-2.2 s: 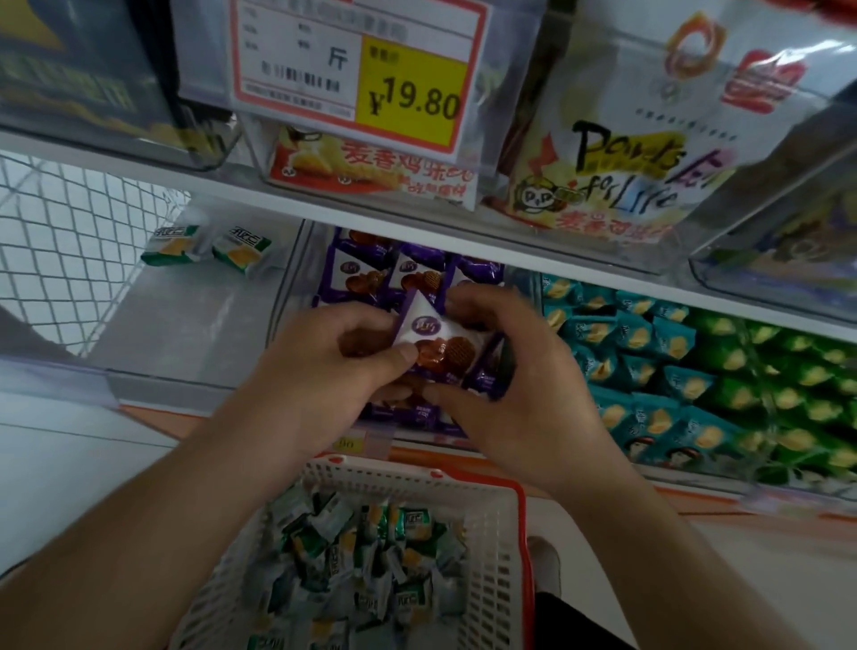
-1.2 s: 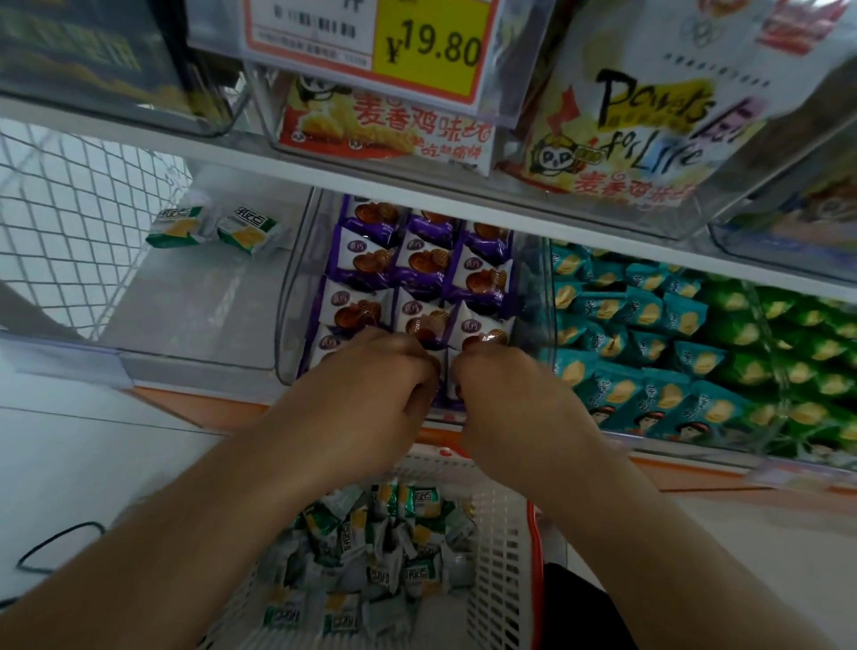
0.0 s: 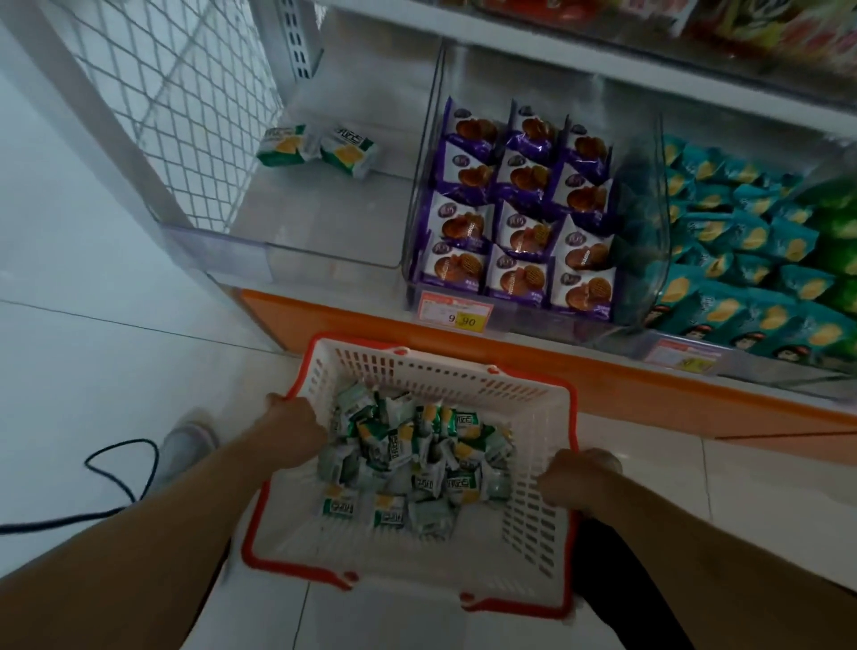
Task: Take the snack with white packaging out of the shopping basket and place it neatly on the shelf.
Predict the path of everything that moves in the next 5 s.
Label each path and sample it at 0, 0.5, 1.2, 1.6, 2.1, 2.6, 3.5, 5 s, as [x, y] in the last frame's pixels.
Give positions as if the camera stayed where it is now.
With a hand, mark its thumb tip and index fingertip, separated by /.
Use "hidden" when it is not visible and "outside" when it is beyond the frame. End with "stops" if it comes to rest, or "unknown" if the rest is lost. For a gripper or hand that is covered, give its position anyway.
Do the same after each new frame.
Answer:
white shopping basket with red rim: [415, 476] [342, 463] [325, 376] stops
white and green cracker packet: [284, 145] [284, 145] [284, 145] hidden hidden hidden hidden [279, 109]
white and green cracker packet: [348, 150] [348, 150] [348, 150] hidden hidden hidden hidden [314, 106]
white and green cracker packet: hidden hidden hidden hidden hidden hidden [307, 105] [355, 206]
white and green cracker packet: hidden hidden hidden hidden hidden hidden [241, 132] [312, 218]
white and green cracker packet: hidden hidden hidden hidden hidden hidden [297, 196] [335, 251]
left hand: [313, 430]/[306, 420] [237, 418]/[233, 395] [280, 462]/[310, 429] [358, 461]/[349, 410] [337, 450]/[347, 405] [327, 445]/[343, 419] [252, 128]/[257, 83] [312, 152]/[314, 128]
right hand: [550, 486]/[558, 488] [474, 469]/[472, 469] [417, 467]/[419, 430] [382, 474]/[411, 418] [380, 484]/[405, 441] [389, 473]/[410, 441] [254, 130]/[305, 88] [344, 115]/[343, 117]

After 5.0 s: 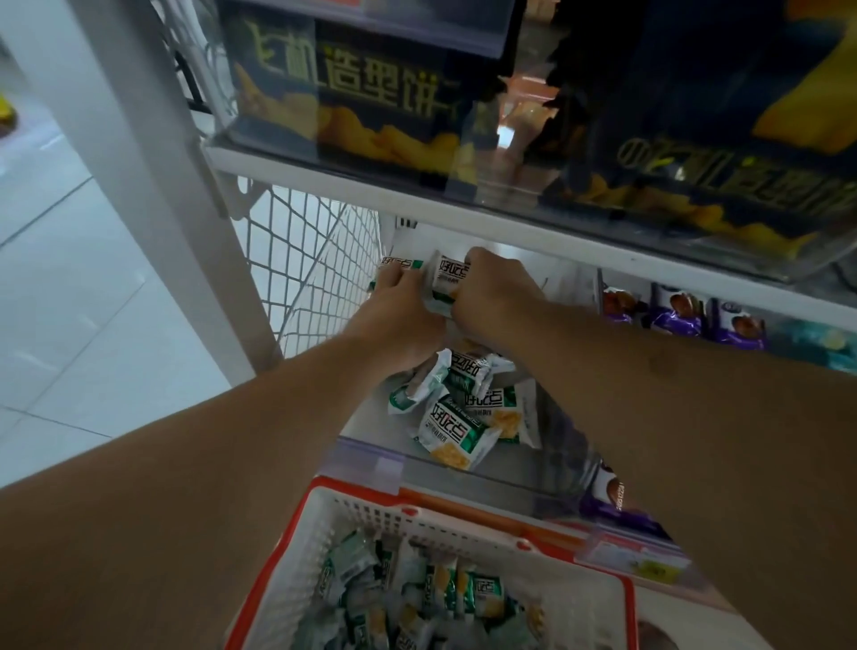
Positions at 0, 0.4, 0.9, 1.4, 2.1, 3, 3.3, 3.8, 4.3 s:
white and green cracker packet: [470, 371] [470, 371] [458, 361] [488, 338] [493, 340] [472, 332] [483, 308] [506, 289] [506, 289]
white and green cracker packet: [419, 383] [419, 383] [436, 374] [436, 337] [438, 343] [365, 340] [368, 339] hidden hidden
white and green cracker packet: [506, 410] [506, 410] [506, 410] [506, 410] [506, 410] [506, 410] [506, 410] [516, 431] [481, 348]
left hand: [428, 315]/[427, 286] [435, 330]/[430, 278] [428, 396]/[434, 376] [425, 349]/[442, 309] [426, 365]/[445, 324] [468, 338]/[475, 293] [472, 335]/[472, 288] [421, 365]/[418, 342] [382, 374]/[392, 326]
right hand: [468, 281]/[464, 281] [459, 323]/[456, 285] [464, 380]/[474, 352] [491, 326]/[497, 315] [525, 337]/[507, 331] [483, 344]/[482, 318] [507, 308]/[504, 285] [482, 384]/[499, 398] [512, 354]/[508, 350]

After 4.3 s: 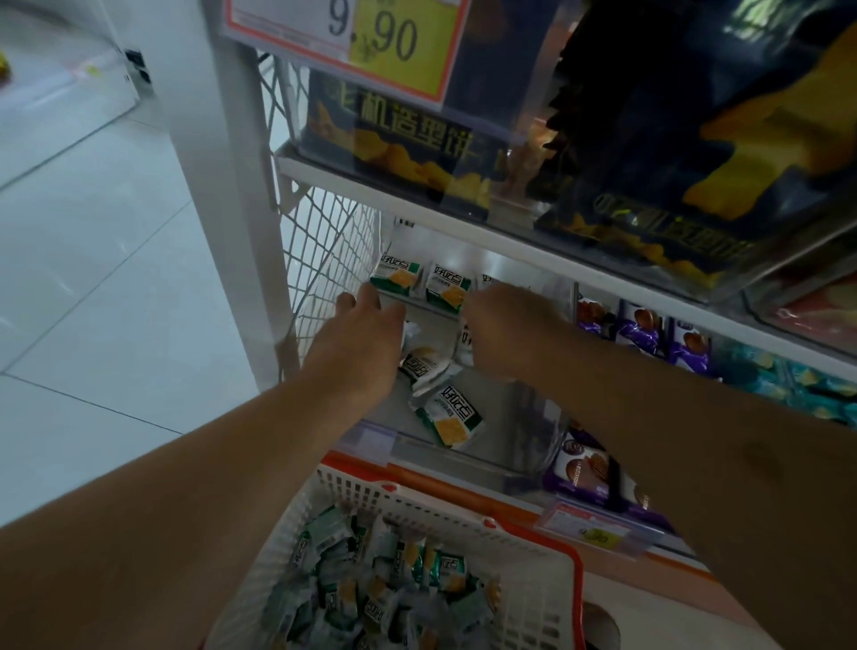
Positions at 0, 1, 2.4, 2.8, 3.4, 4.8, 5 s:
white and green cracker packet: [467, 343] [435, 330] hidden hidden hidden [495, 333] [495, 333]
white and green cracker packet: [423, 362] [412, 352] [429, 322] [438, 317] stops
white and green cracker packet: [449, 414] [449, 414] [449, 414] [449, 414] [449, 414] [429, 411] [426, 387]
white and green cracker packet: [431, 382] [431, 382] [431, 382] [422, 388] [411, 395] hidden hidden
left hand: [378, 358]/[390, 316] [387, 359]/[396, 331] [400, 358]/[406, 316] [448, 366]/[450, 322] [399, 357]/[406, 344] [376, 360]/[369, 326] [374, 357]/[370, 330]
right hand: [496, 349]/[493, 345] [437, 343]/[447, 308] [426, 358]/[427, 318] [448, 350]/[495, 287] [457, 369]/[477, 370] [403, 383]/[414, 404] [379, 412]/[419, 369]

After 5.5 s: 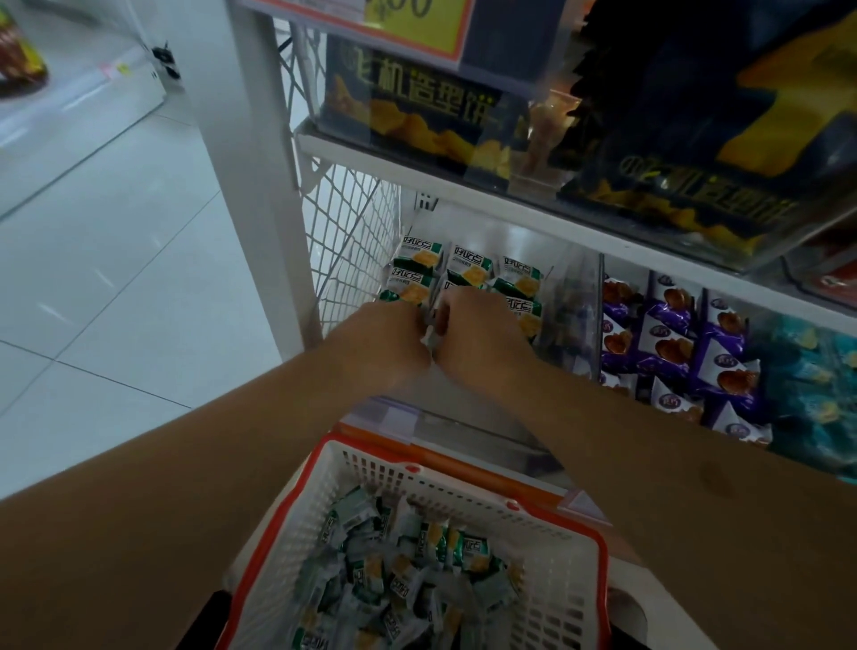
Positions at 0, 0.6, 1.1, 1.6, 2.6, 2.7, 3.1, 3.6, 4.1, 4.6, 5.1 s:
white and green cracker packet: [438, 315] [457, 312] [457, 312] [457, 312] [457, 312] [457, 312] [457, 312] [457, 312] [457, 312] hidden hidden
white and green cracker packet: [426, 335] [410, 326] [397, 320] stops
handful of white and green cracker packets: hidden hidden hidden [369, 592] [374, 584] [372, 588] [380, 578] [400, 406] [426, 352] [421, 357] [426, 364]
white and green cracker packet: hidden hidden hidden hidden [392, 606] [393, 607] [411, 608] [598, 485] [454, 373] [479, 316] [469, 297]
white and green cracker packet: hidden hidden hidden hidden hidden hidden hidden [514, 482] [478, 429] [456, 396] [456, 396]
left hand: [407, 343]/[420, 343] [407, 352]/[421, 328] [386, 576]/[389, 557] [385, 624]/[366, 558] [378, 611]/[363, 560] [377, 616]/[359, 563] [375, 628]/[363, 569] [465, 460]/[395, 379] [432, 373]/[420, 345] [430, 371]/[421, 357] [420, 382]/[422, 359]
right hand: [444, 337]/[444, 328] [480, 346]/[487, 334] [472, 601]/[457, 587] [383, 628]/[402, 560] [362, 637]/[383, 579] [369, 636]/[389, 577] [391, 646]/[396, 583] [502, 512]/[528, 377] [433, 398]/[428, 346] [485, 351]/[475, 293] [459, 300]/[478, 281]

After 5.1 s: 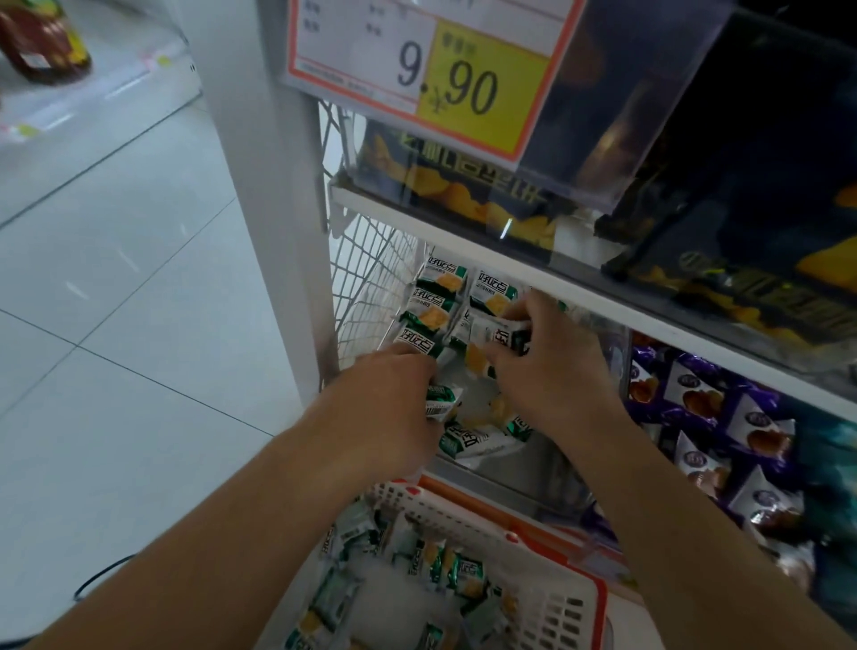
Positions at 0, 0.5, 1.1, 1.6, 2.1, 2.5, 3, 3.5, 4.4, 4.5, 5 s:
white and green cracker packet: [493, 338] [460, 359] [472, 387] stops
white and green cracker packet: [512, 418] [513, 413] [514, 406] [511, 374] [510, 393] [497, 414] [500, 394] [529, 394] stops
white and green cracker packet: [471, 441] [471, 441] [471, 441] [471, 441] [471, 441] [471, 441] [471, 441] [462, 451] [468, 456] [464, 455] [498, 452]
left hand: [434, 417]/[438, 393] [442, 415]/[449, 389] [441, 412]/[447, 383] [443, 413]/[446, 392] [446, 407]/[445, 392] [450, 407]/[443, 389] [450, 409]/[447, 388] [445, 411]/[441, 383] [442, 414]/[442, 382] [442, 414]/[442, 383] [444, 407]/[444, 377]
right hand: [481, 337]/[502, 317] [458, 381]/[445, 340] [537, 371]/[520, 363] [495, 423]/[499, 425] [509, 410]/[527, 420] [513, 395]/[534, 404] [514, 420]/[516, 373] [452, 427]/[494, 442] [509, 461]/[513, 450] [499, 461]/[501, 452] [531, 438]/[528, 448]

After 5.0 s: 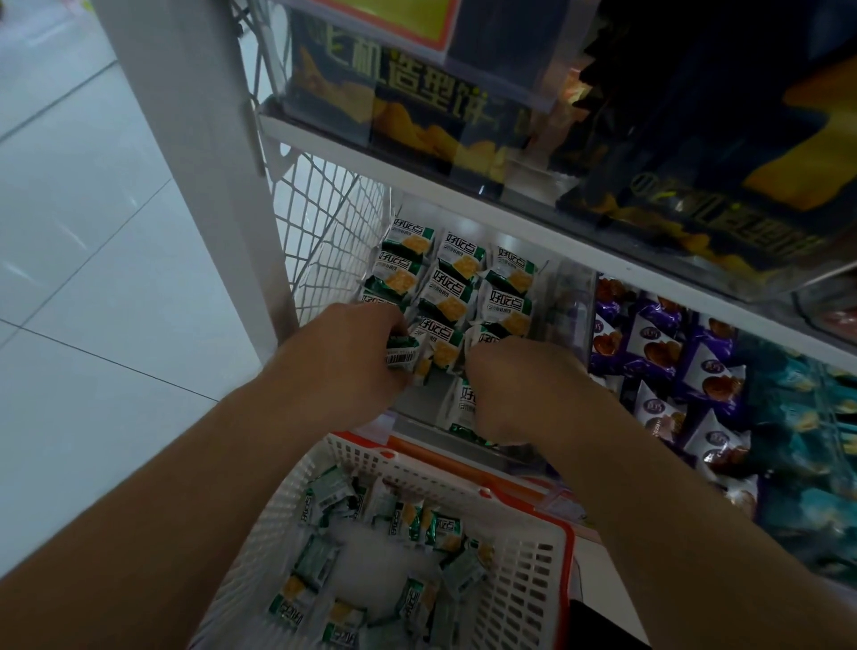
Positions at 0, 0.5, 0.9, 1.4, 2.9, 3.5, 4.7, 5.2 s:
handful of white and green cracker packets: [400, 351] [406, 334] [383, 295] [382, 293] [388, 266] [379, 242] [427, 309] [397, 310]
white and green cracker packet: hidden [436, 335] [463, 335] [416, 368] [415, 389] stops
white and green cracker packet: hidden hidden hidden hidden [432, 322] [368, 366] [379, 376] hidden
left hand: [410, 368]/[409, 338] [425, 359]/[423, 323] [406, 311]/[396, 273] [401, 309]/[394, 268] [405, 234]/[394, 246] [409, 247]/[384, 226] [416, 294]/[419, 273] [393, 317]/[393, 277]
right hand: [498, 394]/[494, 403] [419, 360]/[419, 324] [470, 311]/[457, 294] [417, 358]/[432, 345] [422, 348]/[413, 271] [365, 371]/[385, 369] [437, 338]/[439, 258] [391, 378]/[403, 265]

